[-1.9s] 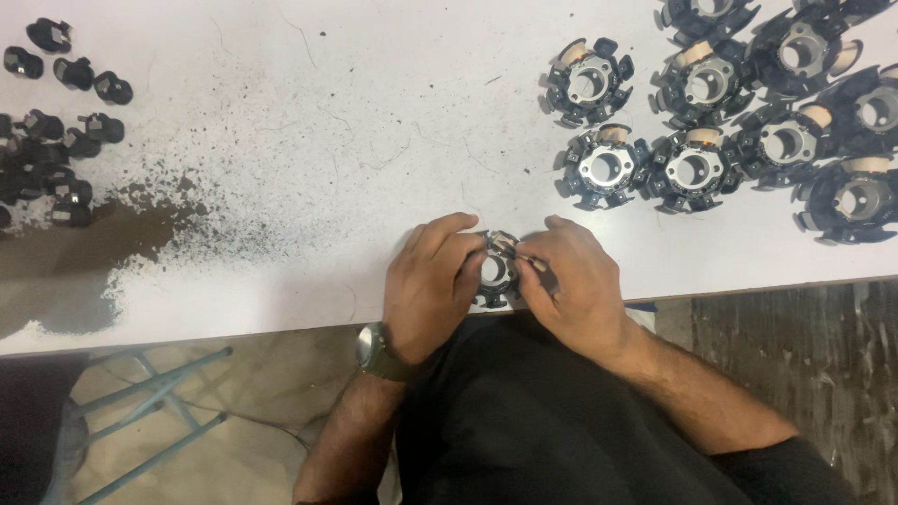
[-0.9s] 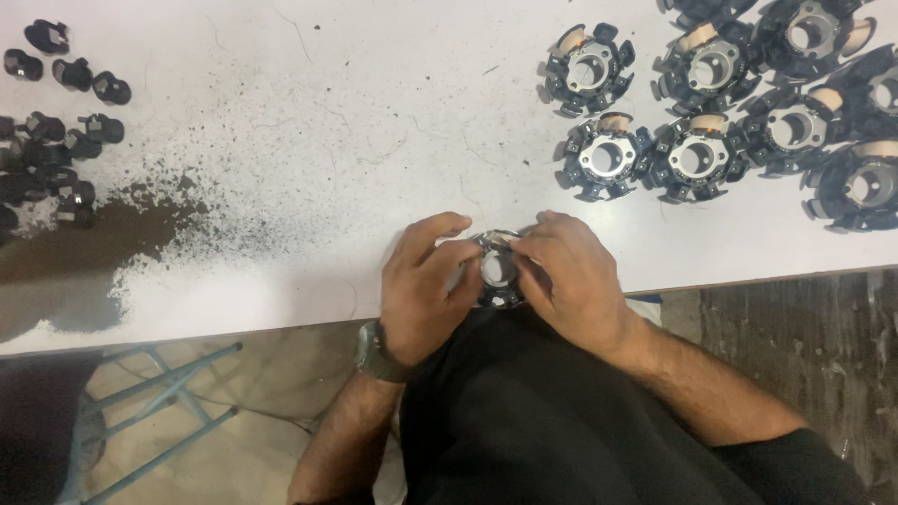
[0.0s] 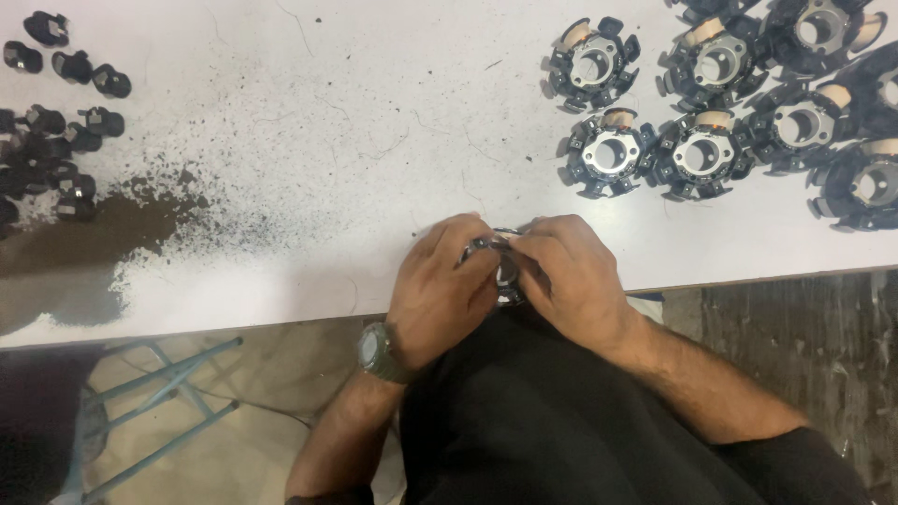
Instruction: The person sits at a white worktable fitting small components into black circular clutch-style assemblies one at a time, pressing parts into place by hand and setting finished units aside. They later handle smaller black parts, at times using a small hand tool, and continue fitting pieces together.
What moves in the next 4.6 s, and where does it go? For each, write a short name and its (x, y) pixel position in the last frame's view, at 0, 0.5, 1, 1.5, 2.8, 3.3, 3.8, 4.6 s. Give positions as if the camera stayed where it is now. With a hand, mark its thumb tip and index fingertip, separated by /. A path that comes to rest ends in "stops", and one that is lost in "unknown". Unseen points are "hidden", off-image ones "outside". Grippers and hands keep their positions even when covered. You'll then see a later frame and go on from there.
black stator ring with coil: (502, 268) (505, 263) (509, 261) (512, 259) (585, 158) (684, 172) (815, 266) outside
black stator ring with coil: (610, 153) (610, 153) (610, 153) (610, 153) (610, 153) (665, 197) (782, 295) outside
black stator ring with coil: (702, 154) (702, 154) (702, 154) (702, 154) (702, 154) (702, 154) (702, 154) (829, 121)
black stator ring with coil: (717, 65) (717, 65) (717, 65) (717, 65) (717, 65) (717, 65) (717, 65) (692, 70)
black stator ring with coil: (800, 126) (800, 126) (800, 126) (800, 126) (800, 126) (843, 99) outside outside
black stator ring with coil: (870, 185) (870, 185) (870, 185) (870, 185) (876, 197) outside outside outside
left hand: (488, 265)/(490, 252) (486, 256)/(482, 245) (493, 267)/(487, 258) (497, 268)/(490, 262) (601, 193)/(592, 107) (682, 220)/(727, 127) (763, 315)/(857, 251) (669, 124)/(685, 16)
right hand: (518, 259)/(516, 238) (523, 265)/(523, 253) (528, 269)/(527, 261) (526, 269)/(522, 259) (777, 217)/(838, 205) (835, 149)/(882, 106) outside (805, 154)/(874, 118)

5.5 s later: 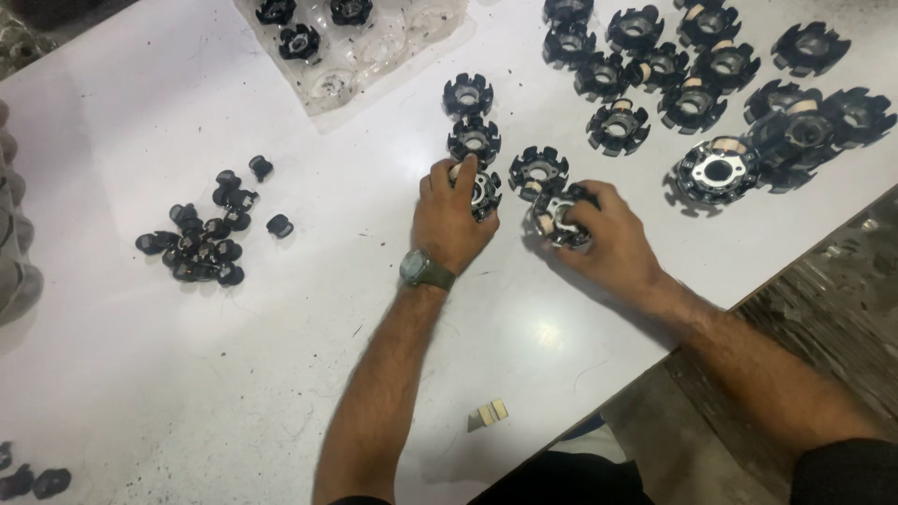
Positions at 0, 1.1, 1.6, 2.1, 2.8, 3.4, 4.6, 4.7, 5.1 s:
black stator ring with coil: (564, 217) (758, 186) (751, 216) (753, 218) (790, 161) hidden hidden hidden hidden
black stator ring with coil: (474, 191) (686, 152) (686, 152) (686, 152) (730, 109) hidden hidden hidden hidden
black stator ring with coil: (804, 133) (804, 133) (804, 133) (804, 133) (871, 105) hidden hidden hidden hidden
black stator ring with coil: (556, 230) (753, 195) (755, 208) (763, 200) (789, 159) hidden hidden hidden hidden
black stator ring with coil: (477, 203) (676, 167) (676, 167) (676, 167) (721, 125) hidden hidden hidden hidden
black stator ring: (474, 140) (474, 140) (548, 75) (676, 26) (679, 15) hidden hidden hidden hidden
black stator ring: (467, 95) (467, 95) (504, 42) outside outside hidden hidden hidden hidden
blade with taped handle: (487, 415) (487, 415) hidden hidden hidden hidden outside (315, 461) (383, 377)
left hand: (493, 212)/(471, 154) (590, 196)/(564, 99) (589, 81)/(542, 30) outside (720, 165)/(706, 53) (512, 366)/(497, 347) outside outside/(284, 504) outside
right hand: (543, 243)/(560, 211) (721, 211)/(802, 164) (709, 239)/(838, 163) (714, 236)/(842, 158) (739, 170)/outside (670, 259)/(699, 186) outside outside (468, 363)/(461, 344)

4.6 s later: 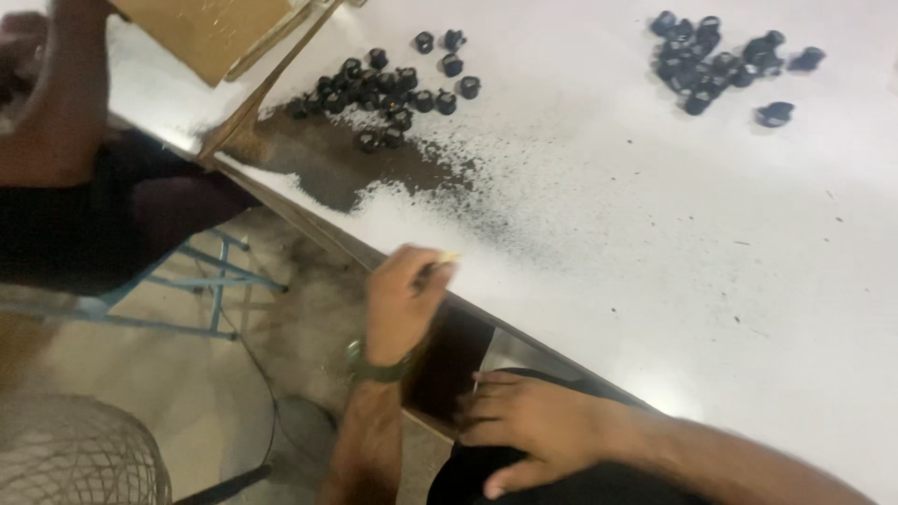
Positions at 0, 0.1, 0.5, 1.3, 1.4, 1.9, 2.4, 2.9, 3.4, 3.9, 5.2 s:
blade with taped handle: (438, 264) (536, 280) (614, 298) (585, 335) (585, 325) (588, 299) (662, 250) (760, 396) (722, 392) (748, 400) (674, 456)
bunch of small black bobbins: (383, 93) (383, 93) (383, 93) (434, 107) (469, 110) (669, 107) (697, 96) (697, 96) (697, 96) (697, 96) hidden
small black bobbin: hidden hidden hidden hidden hidden hidden hidden (671, 324) (680, 350) hidden (700, 416)
left hand: (445, 271)/(440, 264) (549, 285)/(544, 280) (412, 187)/(402, 176) outside/(480, 10) outside/(526, 14) outside (704, 187)/(691, 124) (680, 345)/(677, 318) (630, 379)/(646, 362) (677, 387)/(699, 380) (673, 428)/(686, 417)
right hand: (496, 495)/(466, 440) (569, 453)/(548, 412) (698, 376)/(709, 359) (604, 340)/(609, 318) (606, 325)/(612, 306) (623, 302)/(628, 292) (698, 256)/(687, 261) (787, 417)/(789, 411) (741, 418)/(761, 404) (782, 440)/(778, 414) (685, 454)/(706, 450)

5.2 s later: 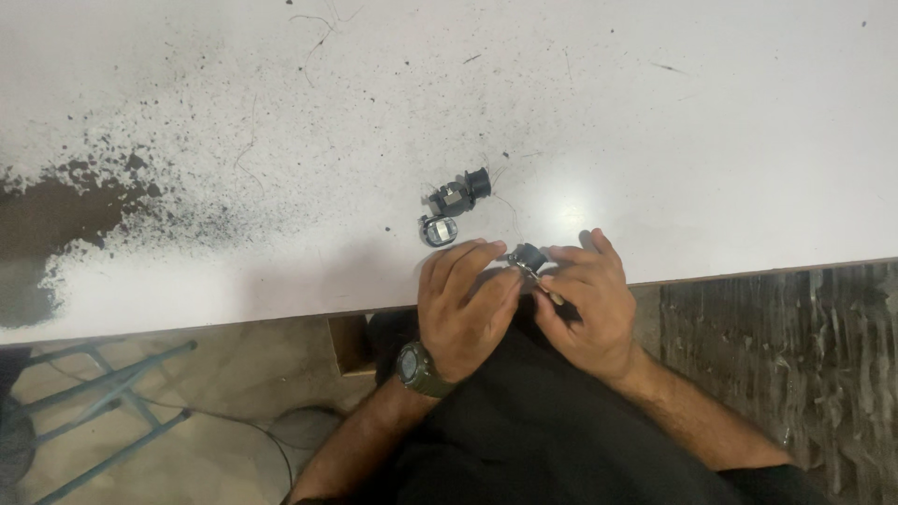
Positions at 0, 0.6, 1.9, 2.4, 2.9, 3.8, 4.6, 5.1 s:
blade with taped handle: (544, 288) (551, 305) (555, 262) (547, 252) (549, 253) (562, 292) (547, 293) (569, 229)
small black bobbin: (526, 258) (527, 264) (532, 287) (527, 277) (528, 276) (532, 274) (535, 276) (615, 145)
left hand: (512, 283)/(510, 273) (518, 284)/(517, 272) (505, 265)/(500, 254) (502, 285)/(488, 252) (498, 293)/(498, 278) (513, 287)/(503, 285) (524, 294)/(514, 290) (459, 232)/(431, 203)
right hand: (540, 292)/(548, 282) (535, 299)/(542, 295) (524, 305)/(543, 272) (522, 294)/(536, 267) (523, 293)/(539, 268) (539, 308)/(550, 293) (547, 302)/(552, 294) (574, 253)/(562, 244)

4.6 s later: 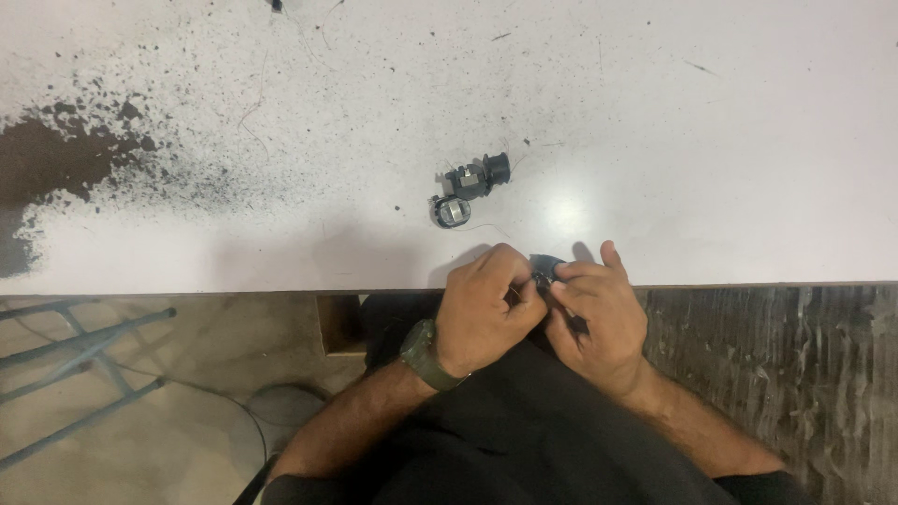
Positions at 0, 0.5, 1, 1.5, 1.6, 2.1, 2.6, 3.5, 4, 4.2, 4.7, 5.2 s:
blade with taped handle: (553, 288) (584, 225) (543, 222) (603, 219) (586, 202) (546, 218) (577, 244) (542, 291) (542, 262) (542, 250) (542, 222) (532, 237)
small black bobbin: (544, 269) (646, 141) stops
small black bobbin: (450, 212) (455, 210) (516, 249) (522, 245) (523, 244) (522, 249) (524, 246) (524, 254) (517, 255) (517, 254) (518, 249) (517, 263)
left hand: (529, 287)/(520, 282) (469, 218)/(444, 184) (517, 277)/(509, 227) (509, 263)/(512, 245) (512, 263)/(515, 244) (481, 287)/(484, 285) (523, 284)/(506, 257) (516, 268)/(514, 263) (503, 271)/(502, 267) (499, 269)/(502, 266) (495, 260)/(488, 239) (504, 270)/(501, 255)
right hand: (551, 297)/(558, 289) (585, 249)/(575, 239) (523, 271)/(528, 233) (582, 267)/(587, 236) (547, 275)/(568, 222) (522, 270)/(535, 238) (552, 275)/(556, 253) (529, 287)/(536, 278) (531, 292)/(534, 292) (531, 287)/(530, 285) (520, 270)/(533, 234) (517, 288)/(524, 250)

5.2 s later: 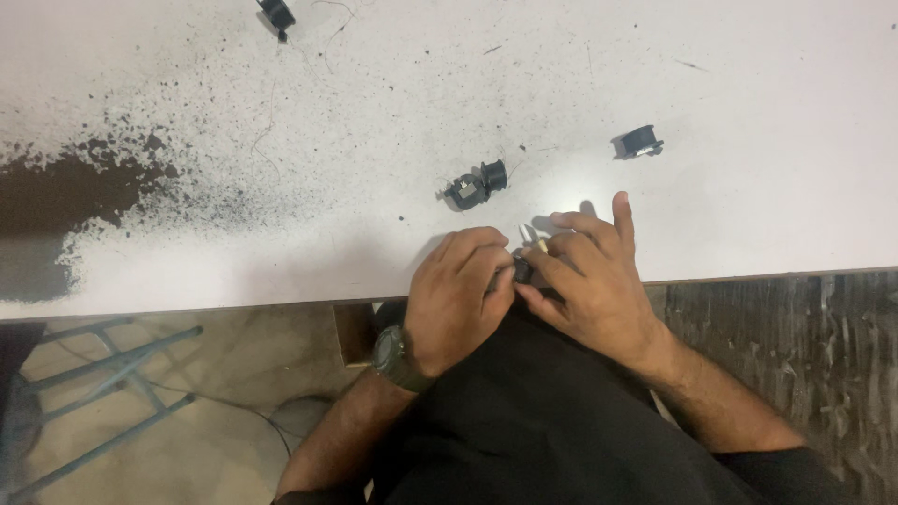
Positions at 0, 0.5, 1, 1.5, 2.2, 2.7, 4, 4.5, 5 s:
blade with taped handle: (535, 240) (553, 279) (533, 283) (608, 228) (547, 215) (546, 226) (544, 287) (543, 294) (543, 301)
small black bobbin: (521, 267) (520, 270) (523, 271) (617, 167) stops
small black bobbin: (467, 189) (467, 189) (467, 189) (486, 212) (511, 244) (521, 247) (516, 254) stops
left hand: (508, 273)/(503, 260) (500, 282)/(492, 278) (511, 291)/(503, 282) (519, 209)/(504, 184) (500, 283)/(494, 273) (512, 264)/(513, 254) (500, 274)/(498, 277) (508, 277)/(505, 283) (504, 273)/(501, 276)
right hand: (523, 291)/(527, 253) (539, 298)/(538, 286) (535, 296)/(539, 292) (607, 249)/(600, 246) (516, 279)/(534, 229) (522, 272)/(536, 242) (540, 292)/(539, 281) stops

